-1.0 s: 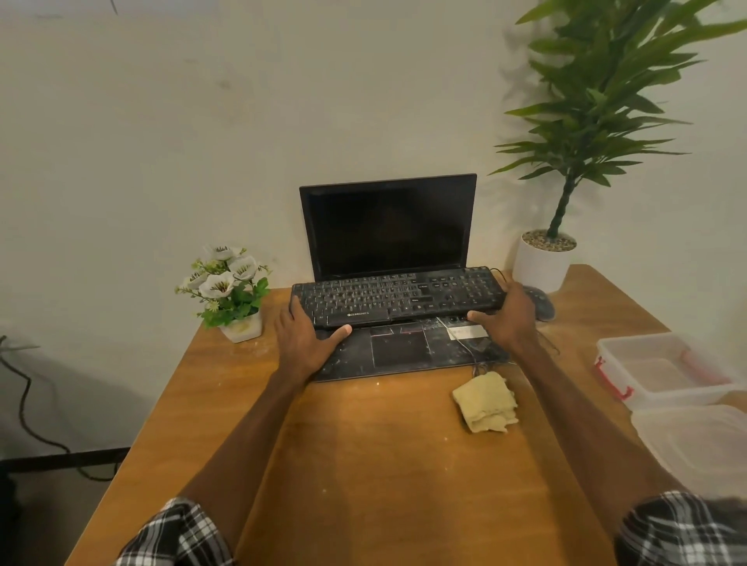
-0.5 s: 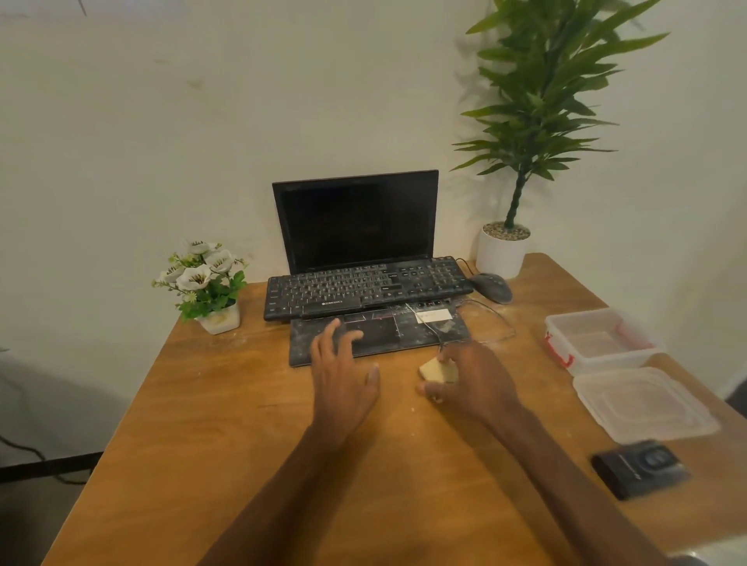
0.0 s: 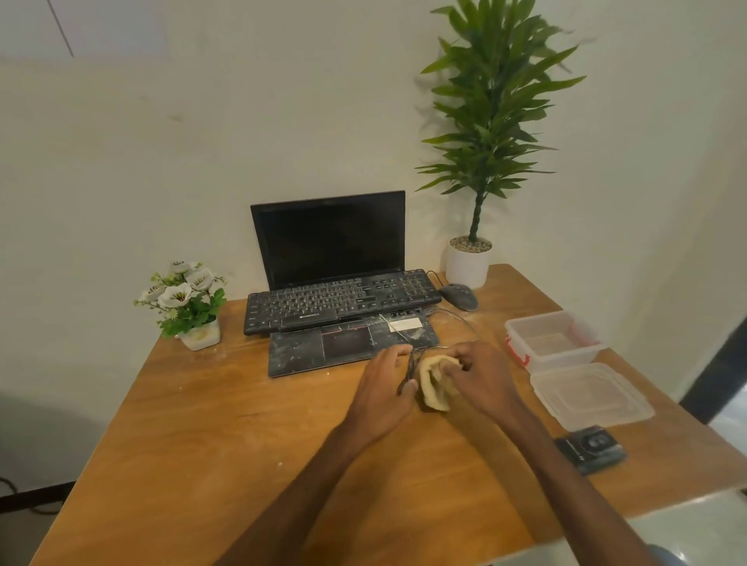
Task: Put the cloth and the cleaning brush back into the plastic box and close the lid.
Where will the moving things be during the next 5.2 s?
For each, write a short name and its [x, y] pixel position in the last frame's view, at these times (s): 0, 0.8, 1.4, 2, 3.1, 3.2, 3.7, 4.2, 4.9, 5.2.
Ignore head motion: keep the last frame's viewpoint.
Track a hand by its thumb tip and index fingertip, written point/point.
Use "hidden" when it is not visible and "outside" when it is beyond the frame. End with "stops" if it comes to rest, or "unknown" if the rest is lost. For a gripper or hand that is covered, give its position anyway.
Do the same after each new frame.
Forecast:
yellow cloth: [438, 380] [481, 398] [504, 384] [481, 411] [480, 382] [487, 384] [512, 343] [546, 366] [556, 332] [557, 342]
left hand: [420, 381]/[414, 348] [474, 376]/[478, 377] [481, 378]/[486, 356] [491, 351]/[482, 360] [486, 335]/[476, 365] [478, 342]/[478, 354] [485, 300]/[498, 305] [515, 318]/[525, 320] [532, 367]/[536, 340] [532, 368]/[536, 338]
right hand: [444, 366]/[433, 367] [484, 355]/[480, 372] [510, 366]/[504, 366] [489, 372]/[486, 355] [480, 366]/[466, 364] [499, 364]/[488, 355] [501, 369]/[489, 375] [523, 349]/[520, 329] [543, 337]/[558, 329] [548, 334]/[547, 348]

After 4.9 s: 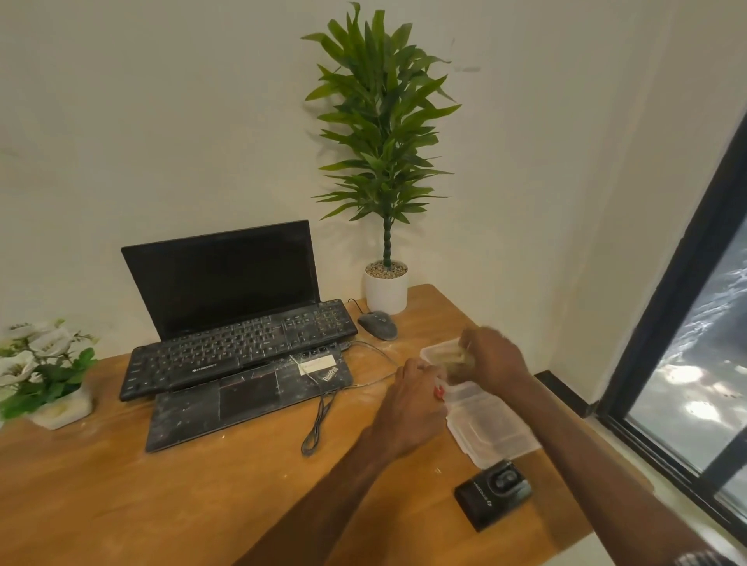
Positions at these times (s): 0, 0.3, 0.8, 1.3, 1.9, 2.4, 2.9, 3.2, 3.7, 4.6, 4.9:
yellow cloth: [455, 365] [456, 377] [465, 389] [465, 389] [465, 389] [465, 389] [465, 389] [465, 389] hidden hidden hidden
black cleaning brush: [493, 494] [493, 494] [490, 501] [475, 430] [461, 366] [478, 371] stops
clear plastic box with red latches: [453, 365] [453, 365] [453, 365] [453, 365] [453, 365] [453, 365] [453, 365] [453, 365] [467, 392] [451, 427] [452, 427]
clear plastic lid: [495, 427] [495, 427] [495, 427] [495, 427] [495, 427] [510, 440] [511, 393] [482, 344] [474, 374] [459, 424] [460, 428]
left hand: [440, 402]/[444, 370] [440, 402]/[444, 369] [445, 429]/[445, 399] [443, 416]/[439, 377] [442, 429]/[440, 371] [459, 435]/[449, 446] [433, 393]/[430, 379] [418, 355]/[431, 348] [426, 379]/[426, 362] [405, 412]/[403, 414] [400, 414]/[398, 423]
right hand: [452, 366]/[466, 356] [456, 362]/[458, 376] [499, 536]/[465, 479] [478, 453]/[456, 419] [466, 378]/[462, 359] [539, 431]/[542, 417] [545, 366]/[542, 362] [525, 317]/[507, 314] [499, 367]/[503, 358] [495, 414]/[501, 416] [495, 417]/[497, 425]

